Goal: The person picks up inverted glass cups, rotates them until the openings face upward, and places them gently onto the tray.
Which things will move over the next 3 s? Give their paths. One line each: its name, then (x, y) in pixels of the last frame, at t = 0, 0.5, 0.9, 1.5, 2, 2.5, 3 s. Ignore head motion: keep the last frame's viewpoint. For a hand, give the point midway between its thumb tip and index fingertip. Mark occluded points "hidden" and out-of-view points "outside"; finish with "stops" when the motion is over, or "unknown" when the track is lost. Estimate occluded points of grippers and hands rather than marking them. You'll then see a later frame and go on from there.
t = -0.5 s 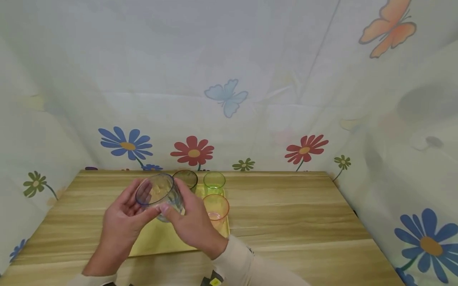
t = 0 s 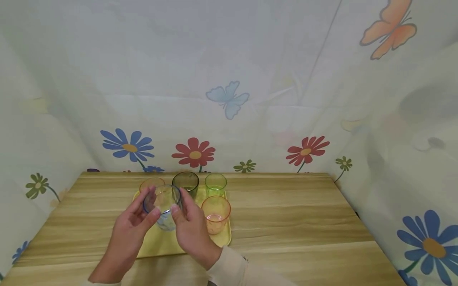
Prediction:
blue-tinted glass cup: (163, 207) (166, 209) (170, 211) (173, 213) (176, 214) (175, 216) hidden
left hand: (153, 195) (158, 201) (163, 202) (167, 203) stops
right hand: (171, 193) (175, 195) (179, 198) (182, 201) stops

